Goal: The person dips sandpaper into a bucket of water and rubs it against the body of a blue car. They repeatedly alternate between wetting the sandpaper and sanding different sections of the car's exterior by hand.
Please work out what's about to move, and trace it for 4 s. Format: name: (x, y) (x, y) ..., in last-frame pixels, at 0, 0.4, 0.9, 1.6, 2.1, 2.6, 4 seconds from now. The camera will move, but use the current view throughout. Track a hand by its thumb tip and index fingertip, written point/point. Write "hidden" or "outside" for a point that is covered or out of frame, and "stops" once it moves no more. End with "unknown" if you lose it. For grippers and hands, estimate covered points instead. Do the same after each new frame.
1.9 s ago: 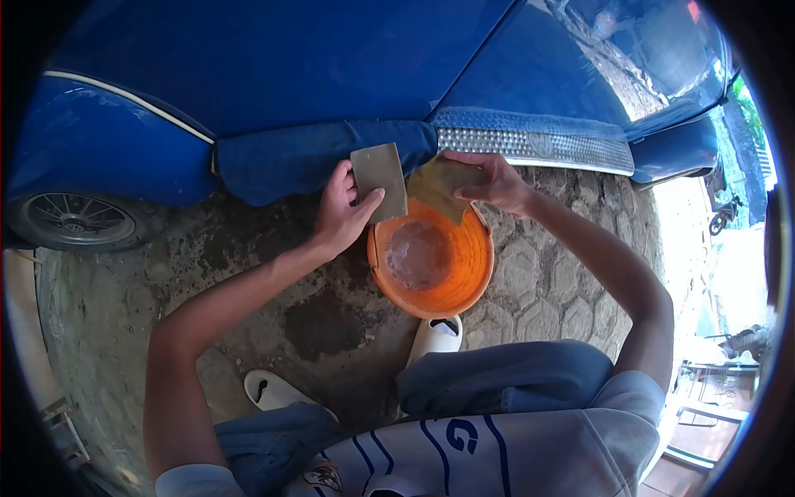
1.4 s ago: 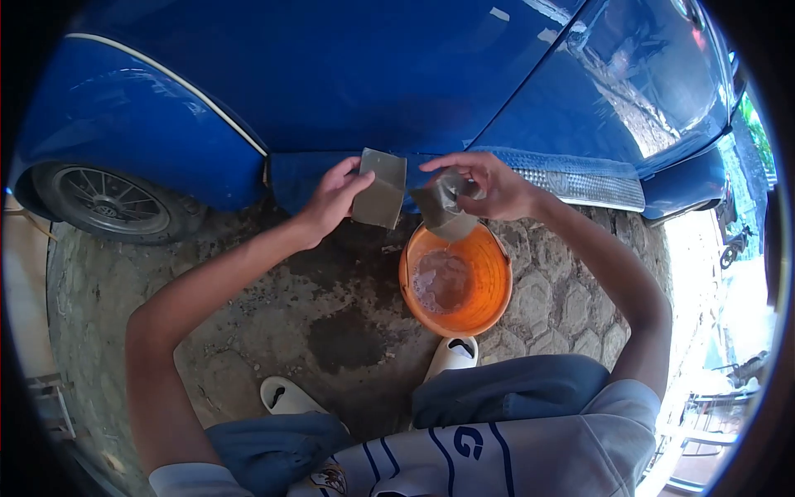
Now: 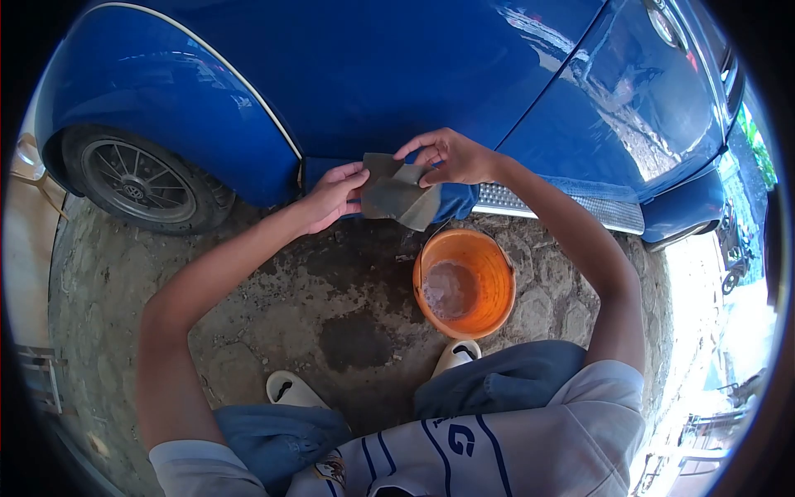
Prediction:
grey sandpaper sheet: (379, 181) (377, 186) (389, 208) (392, 200) (389, 195) (372, 182) (369, 177)
folded olive-grey sandpaper sheet: (410, 199) (412, 208) (399, 211) (397, 202) hidden hidden hidden
left hand: (369, 170)/(381, 168) (373, 172)/(382, 174) (379, 181)/(386, 181) (375, 177)/(385, 176) (385, 183)/(388, 180) (368, 185)/(368, 168) (354, 153)/(340, 150)
right hand: (421, 185)/(395, 157) (417, 198)/(386, 170) (404, 196)/(379, 170) (405, 188)/(385, 161) (401, 188)/(387, 157) (393, 197)/(403, 163) (385, 178)/(390, 155)

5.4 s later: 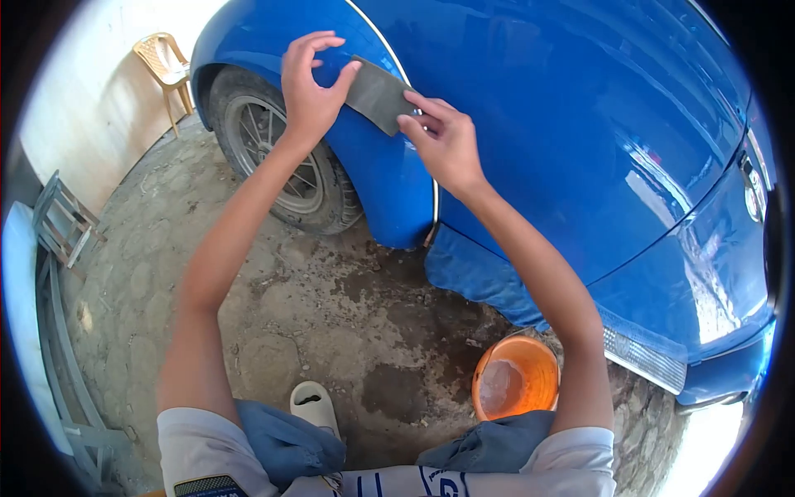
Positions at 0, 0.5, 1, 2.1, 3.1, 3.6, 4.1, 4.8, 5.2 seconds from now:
grey sandpaper sheet: (378, 96) (289, 30) (279, 28) (284, 41) (395, 153) (364, 35) (346, 21) (358, 44) (400, 211)
left hand: (355, 66)/(349, 47) (322, 34)/(287, 7) (301, 28)/(287, 4) (315, 48)/(298, 16) (388, 173)/(408, 148) (402, 65)/(371, 17) (396, 43)/outside (388, 66)/(366, 21) (391, 226)/(416, 210)
right hand: (403, 118)/(404, 97) (407, 138)/(398, 113) (407, 154)/(397, 123) (408, 185)/(401, 152) (458, 255)/(443, 239) (467, 261)/(452, 245) (470, 249)/(458, 234) (472, 249)/(462, 231) (463, 268)/(450, 252)

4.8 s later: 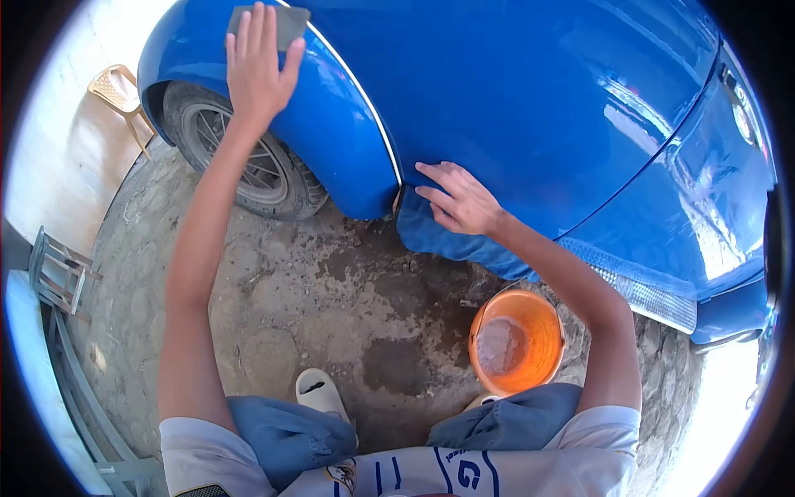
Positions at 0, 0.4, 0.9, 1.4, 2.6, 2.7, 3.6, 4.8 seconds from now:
grey sandpaper sheet: (270, 27) (360, 181) (431, 299) hidden (287, 60) (334, 104) (437, 196) hidden
left hand: (304, 40)/(274, 4) (354, 198)/(375, 177) (448, 299)/(436, 287) (491, 340)/(492, 337) (292, 36)/(288, 28) (342, 91)/(339, 81) (437, 196)/(437, 182) unknown
right hand: (438, 207)/(422, 190) (433, 228)/(415, 213) (501, 342)/(503, 338) (505, 332)/(498, 333) (352, 14)/(335, 20) (370, 70)/(358, 77) (464, 204)/(451, 179) unknown

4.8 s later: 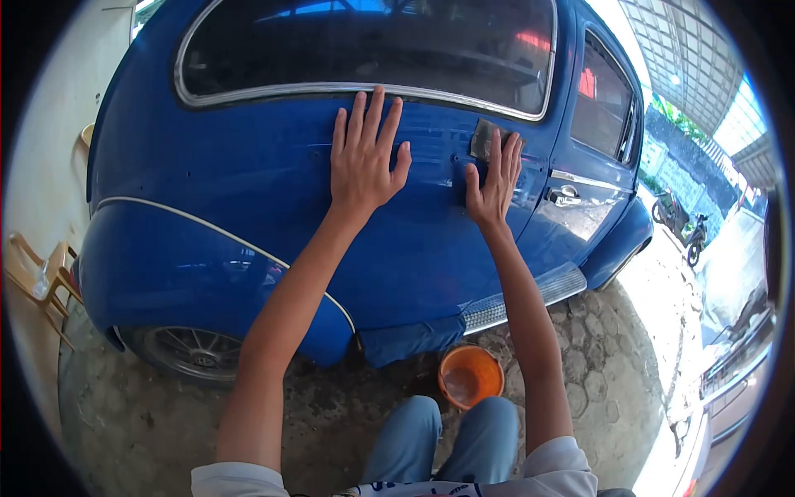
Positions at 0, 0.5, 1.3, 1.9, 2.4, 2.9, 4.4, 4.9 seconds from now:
grey sandpaper sheet: (496, 143) (500, 147) (510, 134) (538, 158) (464, 143) (484, 144) (462, 135) (546, 138)
left hand: (403, 143)/(397, 99) (403, 143)/(398, 101) (373, 131)/(374, 109) (357, 124)/(355, 104) (356, 119)/(351, 91) (359, 121)/(358, 94) (361, 133)/(360, 102) unknown
right hand: (467, 164)/(489, 130) (463, 165)/(487, 131) (470, 140)/(507, 117) (496, 172)/(528, 139) (418, 201)/(452, 134) (440, 162)/(472, 134) (415, 155)/(461, 127) (512, 149)/(553, 133)

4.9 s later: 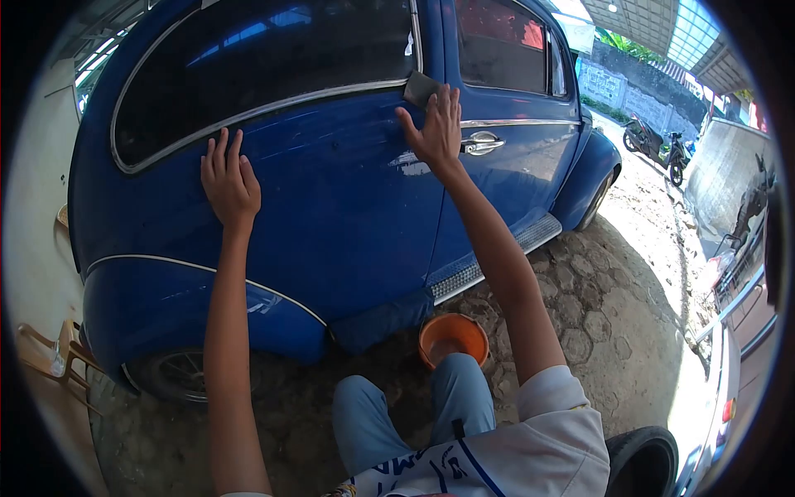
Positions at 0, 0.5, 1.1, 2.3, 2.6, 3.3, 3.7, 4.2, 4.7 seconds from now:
grey sandpaper sheet: (426, 94) (384, 168) (406, 159) (371, 154) (353, 109) (372, 142) (369, 117) (365, 96) (264, 133)
right hand: (392, 117)/(436, 87) (345, 199)/(365, 156) (367, 185)/(396, 145) (329, 198)/(356, 144) (305, 146)/(341, 93) (331, 189)/(360, 141) (305, 142)/(341, 98) (306, 94)/(343, 68) (307, 113)/(314, 94)

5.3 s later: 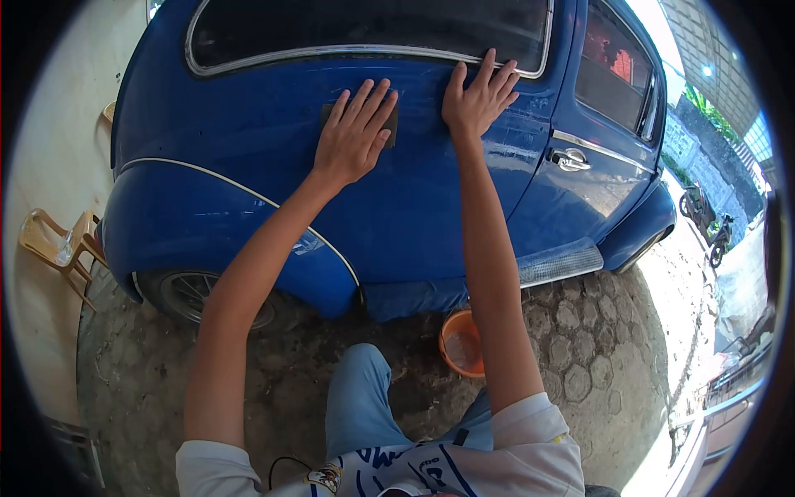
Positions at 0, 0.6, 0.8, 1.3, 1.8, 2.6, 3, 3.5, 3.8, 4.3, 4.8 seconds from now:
grey sandpaper sheet: (360, 125) (388, 83) (402, 51) (338, 69) (284, 139) (168, 118) (156, 90) (185, 118) (218, 126) (180, 96) (235, 46)
left hand: (390, 129)/(394, 94) (417, 87)/(424, 50) (433, 69)/(443, 31) (353, 69)/(361, 33) (285, 130)/(269, 97) (168, 112)/(145, 119) (164, 85)/(139, 91) (187, 115)/(161, 120) (219, 124)/(186, 122) (189, 92)/(165, 82) (244, 48)/(223, 24)

